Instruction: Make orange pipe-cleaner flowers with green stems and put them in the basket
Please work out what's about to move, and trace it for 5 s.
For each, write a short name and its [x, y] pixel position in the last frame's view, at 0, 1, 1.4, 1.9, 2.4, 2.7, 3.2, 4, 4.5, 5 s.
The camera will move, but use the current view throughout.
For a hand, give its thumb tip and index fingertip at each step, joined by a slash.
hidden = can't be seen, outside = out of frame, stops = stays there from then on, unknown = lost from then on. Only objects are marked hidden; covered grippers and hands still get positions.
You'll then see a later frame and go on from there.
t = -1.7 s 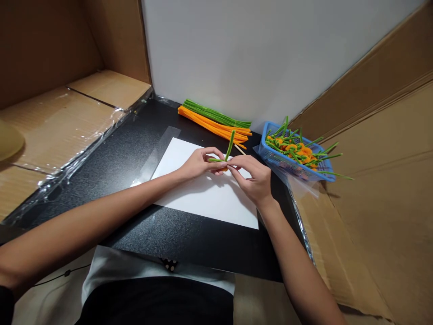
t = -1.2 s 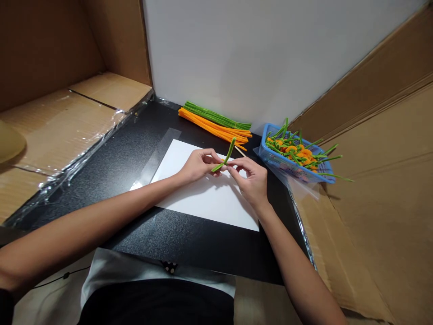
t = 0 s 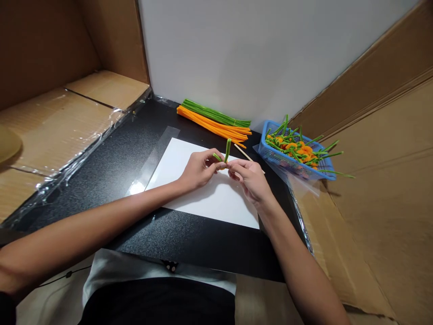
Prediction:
right hand: [227, 164]/[226, 169] [228, 162]/[227, 165] [226, 160]/[227, 165] [226, 162]/[227, 155] [229, 163]/[229, 159] [229, 163]/[227, 159] [225, 168]/[224, 157] [231, 158]/[229, 160] [229, 159]/[227, 161] [223, 165]/[223, 163]

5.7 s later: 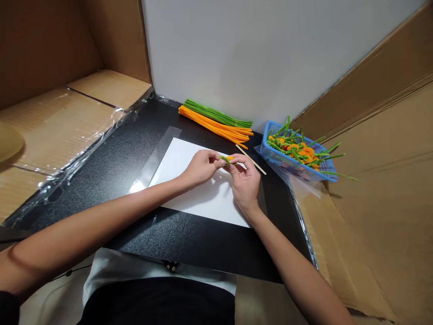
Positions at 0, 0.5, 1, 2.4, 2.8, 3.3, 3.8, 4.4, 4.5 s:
left hand: [227, 162]/[225, 168] [218, 162]/[219, 165] [228, 159]/[228, 154] [228, 158]/[227, 157] [225, 160]/[224, 158] [226, 165]/[226, 165] [225, 162]/[226, 161] stops

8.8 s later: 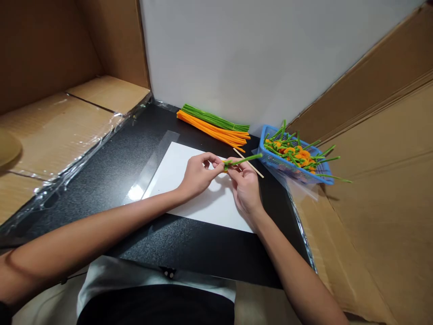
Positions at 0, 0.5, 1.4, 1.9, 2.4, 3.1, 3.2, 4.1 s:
orange pipe-cleaner flower with green stem: [233, 162] [230, 160] [228, 162] [227, 162] [223, 164] [230, 164] stops

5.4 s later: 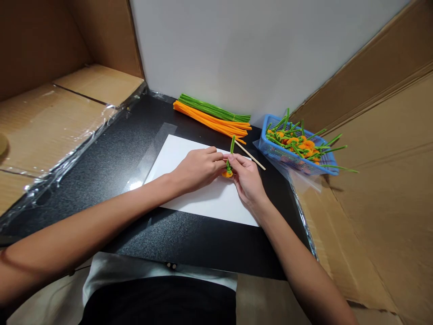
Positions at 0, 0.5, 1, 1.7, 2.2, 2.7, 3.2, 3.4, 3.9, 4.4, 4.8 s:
orange pipe-cleaner flower with green stem: [230, 162] [228, 162] [230, 161] [228, 156] [231, 153] [231, 153] [230, 155] stops
left hand: [225, 167]/[222, 168] [220, 168]/[217, 169] [224, 167]/[222, 168] [223, 160]/[220, 161] [227, 156]/[224, 163] [229, 155]/[225, 160] [224, 157]/[229, 145] [226, 161]/[230, 151] [228, 162]/[226, 162] [229, 150]/[227, 156] [232, 157]/[226, 152]
right hand: [228, 155]/[223, 158] [223, 159]/[223, 163] [225, 156]/[227, 167] [228, 156]/[226, 157] [226, 159]/[230, 146] [226, 159]/[229, 156] [226, 160]/[231, 161] [226, 161]/[231, 161] [230, 157]/[234, 161] [230, 158]/[235, 158] [234, 155]/[234, 156]

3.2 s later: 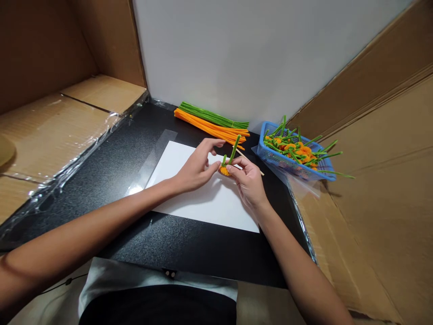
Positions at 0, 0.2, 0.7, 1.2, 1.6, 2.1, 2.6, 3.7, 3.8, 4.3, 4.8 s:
orange pipe-cleaner flower with green stem: [229, 162] [229, 163] [232, 163] [228, 164] [231, 164] [226, 169] [228, 168] [228, 163] [228, 164] [233, 163] [236, 170]
left hand: [223, 163]/[228, 151] [226, 167]/[229, 158] [227, 168]/[225, 168] [228, 157]/[226, 162] [231, 163]/[225, 158] [228, 162]/[222, 159] [228, 163]/[220, 158] [223, 161]/[219, 165] [223, 162]/[218, 166] [227, 165]/[227, 164] [228, 170]/[232, 170]
right hand: [225, 166]/[230, 167] [225, 167]/[230, 167] [229, 164]/[233, 167] [229, 164]/[233, 164] [232, 161]/[233, 162] [228, 164]/[227, 168] [229, 162]/[229, 157] [228, 165]/[228, 159] [228, 166]/[228, 160] [233, 164]/[233, 163] [234, 173]/[231, 171]

